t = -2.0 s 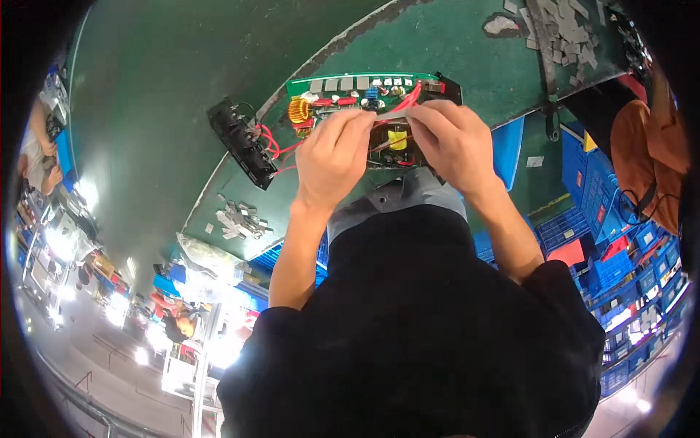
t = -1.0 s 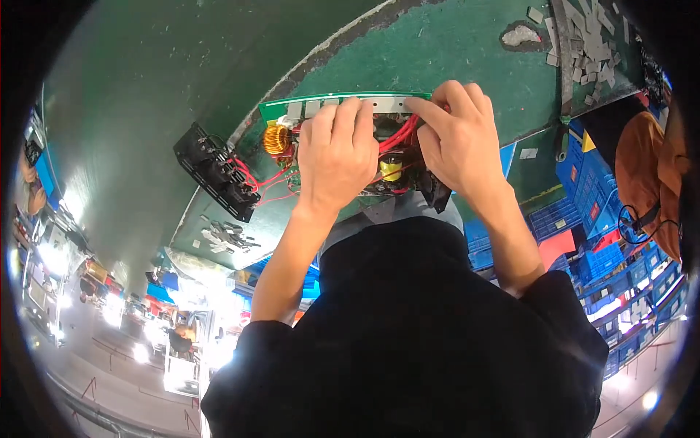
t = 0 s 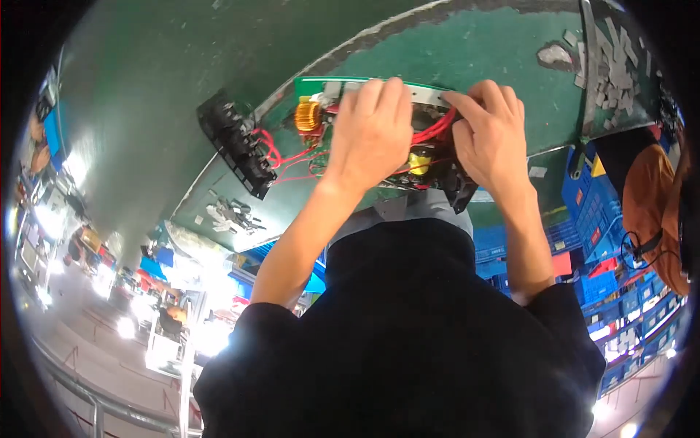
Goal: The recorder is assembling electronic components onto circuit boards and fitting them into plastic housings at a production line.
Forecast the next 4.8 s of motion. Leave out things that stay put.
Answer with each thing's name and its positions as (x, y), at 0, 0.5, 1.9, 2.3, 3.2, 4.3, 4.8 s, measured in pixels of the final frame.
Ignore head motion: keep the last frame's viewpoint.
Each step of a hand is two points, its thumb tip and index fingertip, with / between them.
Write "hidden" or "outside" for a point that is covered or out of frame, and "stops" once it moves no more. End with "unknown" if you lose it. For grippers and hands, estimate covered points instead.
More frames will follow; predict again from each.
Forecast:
green circuit board with black end panels: (394, 140) (394, 140) (394, 140) (394, 140) (394, 140) (377, 47) (359, 58)
blue housing shell: hidden hidden (258, 335) (258, 335) (283, 283) (263, 318) (261, 325)
left hand: (400, 118)/(407, 90) (412, 118)/(410, 103) (275, 221)/(277, 225) (301, 214)/(304, 212) (325, 256)/(324, 251) (293, 303)/(292, 295) (284, 319)/(275, 312)
right hand: (471, 118)/(453, 95) (487, 103)/(481, 76) (461, 177)/(460, 194) (459, 148)/(460, 148) (491, 165)/(489, 169) (472, 45)/(513, 48) (442, 52)/(446, 57)

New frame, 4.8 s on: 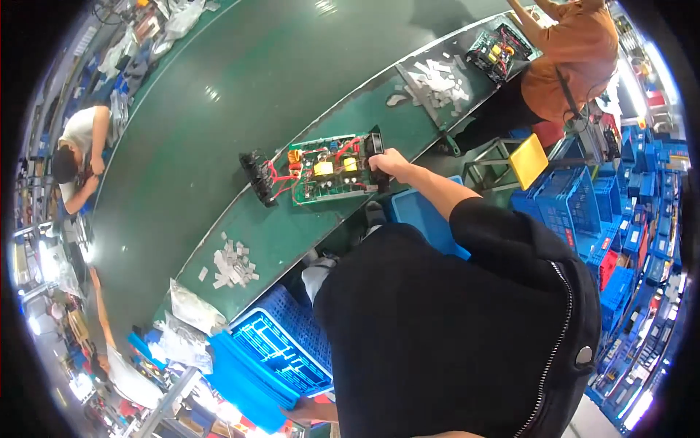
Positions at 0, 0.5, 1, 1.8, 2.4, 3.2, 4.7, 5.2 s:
green circuit board with black end panels: (331, 169) (400, 154) (415, 176) (371, 248) (371, 246) (376, 239) (373, 239) (369, 251)
blue housing shell: (252, 383) (242, 205) (278, 196) (293, 162) (293, 162) (293, 162) (291, 159) (285, 175)
left hand: (275, 394)/(267, 390) (252, 246)/(244, 240) (321, 213)/(321, 209) (291, 178)/(300, 171) (309, 182)/(313, 173) (294, 183)/(303, 169) (242, 145)/(234, 158) (234, 178)/(227, 181)
right hand: (375, 163)/(379, 166) (453, 167)/(450, 166) (487, 211)/(476, 201) (421, 272)/(416, 256) (412, 276)/(407, 262) (403, 283)/(405, 262) (407, 273)/(410, 250) (417, 272)/(419, 249)

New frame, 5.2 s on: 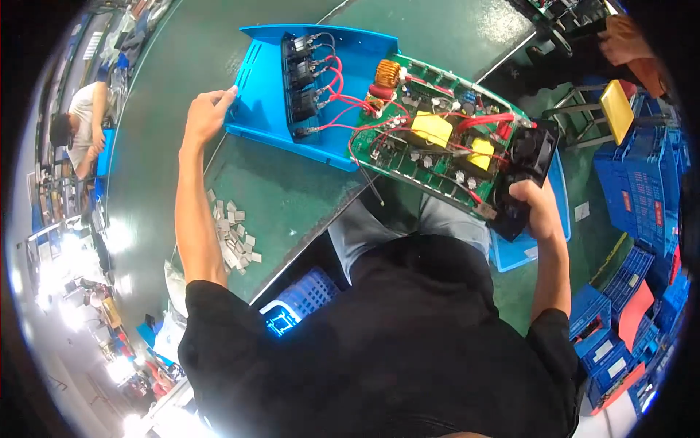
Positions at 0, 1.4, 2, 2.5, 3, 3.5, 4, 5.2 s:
green circuit board with black end panels: (443, 137) (440, 131) (437, 133) (440, 148) (444, 152) (450, 145) (445, 139) (437, 148)
blue housing shell: (308, 96) (318, 103) (312, 112) (315, 131) (321, 132) (311, 119) stops
left hand: (235, 86)/(230, 99) (260, 115)/(249, 115) (234, 109)/(235, 124) (241, 129)/(245, 134) (249, 141)/(252, 145) (287, 125)/(285, 123) (338, 127)/(345, 131) (294, 117)/(317, 125)
right hand: (518, 186)/(511, 157) (517, 170)/(506, 155) (517, 169)/(510, 158) (515, 168)/(513, 167) (516, 165)/(511, 160) (516, 161)/(508, 155) (511, 155)/(505, 154) (511, 151)/(509, 146)

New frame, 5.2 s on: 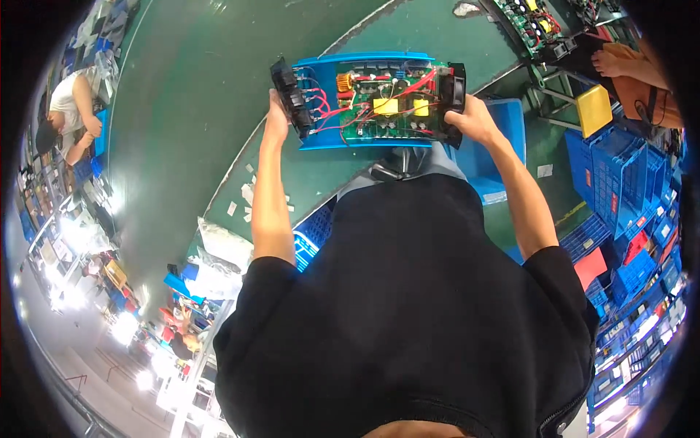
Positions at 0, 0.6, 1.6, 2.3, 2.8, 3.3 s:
green circuit board with black end panels: (394, 106) (387, 97) (383, 97) (385, 98) (383, 99) (132, 35)
blue housing shell: (366, 101) (366, 101) (380, 100) (378, 99) (376, 96) (136, 43)
left hand: (282, 88)/(301, 88) (294, 91)/(290, 96) (385, 56)/(373, 50) (390, 73)/(394, 62) (387, 73)/(391, 62) (300, 133)/(296, 129)
right hand: (452, 114)/(455, 108) (448, 93)/(473, 76) (421, 81)/(406, 62) (419, 77)/(403, 62) (426, 77)/(422, 68) (449, 114)/(444, 117)

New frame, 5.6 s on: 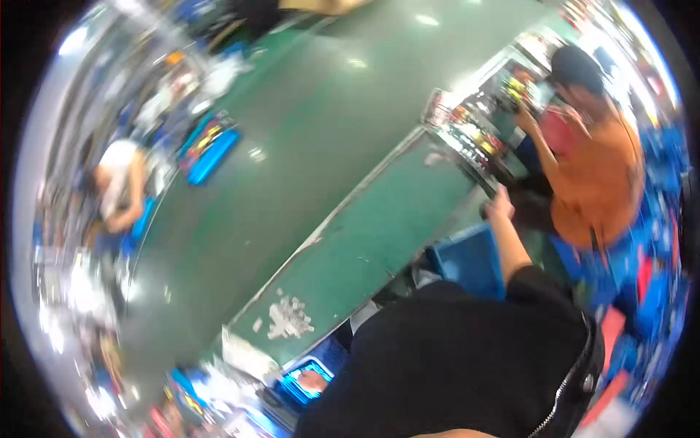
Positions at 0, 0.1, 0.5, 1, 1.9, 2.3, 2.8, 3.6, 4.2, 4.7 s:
green circuit board with black end panels: (472, 137) (472, 137) (475, 144) (475, 143) (474, 140) (471, 137) (466, 133) (461, 142) (409, 183) (387, 220)
left hand: (305, 370)/(308, 372) (312, 365)/(314, 368) (362, 369)/(361, 372) (360, 352)/(362, 350) (377, 358)/(383, 360) (380, 361)/(385, 361) (365, 396)/(370, 396) (347, 368)/(345, 368) (326, 280)/(347, 276) (335, 255)/(331, 256)
right hand: (489, 196)/(499, 199) (508, 182)/(506, 183) (496, 152)/(491, 159) (494, 153)/(491, 157) (497, 149)/(493, 154) (496, 149)/(492, 154) (493, 151)/(494, 153) (500, 161)/(497, 163) (464, 177)/(460, 183) (427, 209)/(432, 213)

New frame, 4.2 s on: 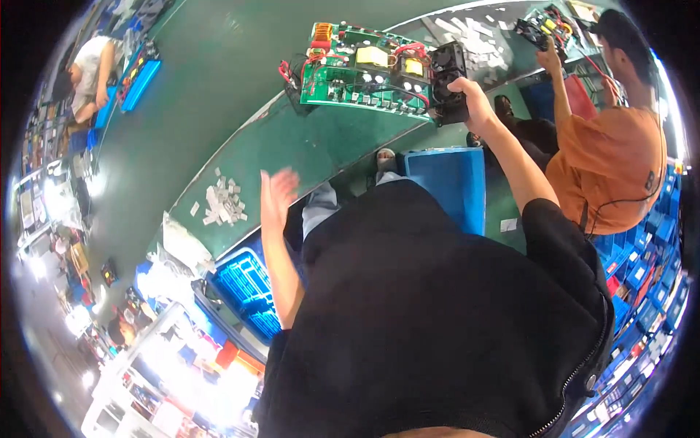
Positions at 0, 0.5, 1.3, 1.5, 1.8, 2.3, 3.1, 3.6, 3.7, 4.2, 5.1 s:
green circuit board with black end panels: (377, 71) (346, 112) (343, 121) stops
left hand: (262, 175)/(289, 172) (280, 146)/(276, 147) (341, 156)/(338, 148) (343, 157)/(338, 149) (343, 157)/(337, 151) (342, 156)/(338, 153) (345, 153)/(337, 152) (345, 152)/(336, 153) (347, 152)/(337, 153) (356, 151)/(337, 153) (346, 154)/(335, 152)
right hand: (453, 82)/(445, 88) (398, 108)/(404, 115) (357, 151)/(354, 144) (352, 152)/(351, 146) (349, 151)/(350, 147) (353, 150)/(353, 146) (358, 149)/(356, 146) (365, 148)/(362, 136) (368, 148)/(365, 134) (367, 147)/(366, 137) (374, 144)/(367, 134)

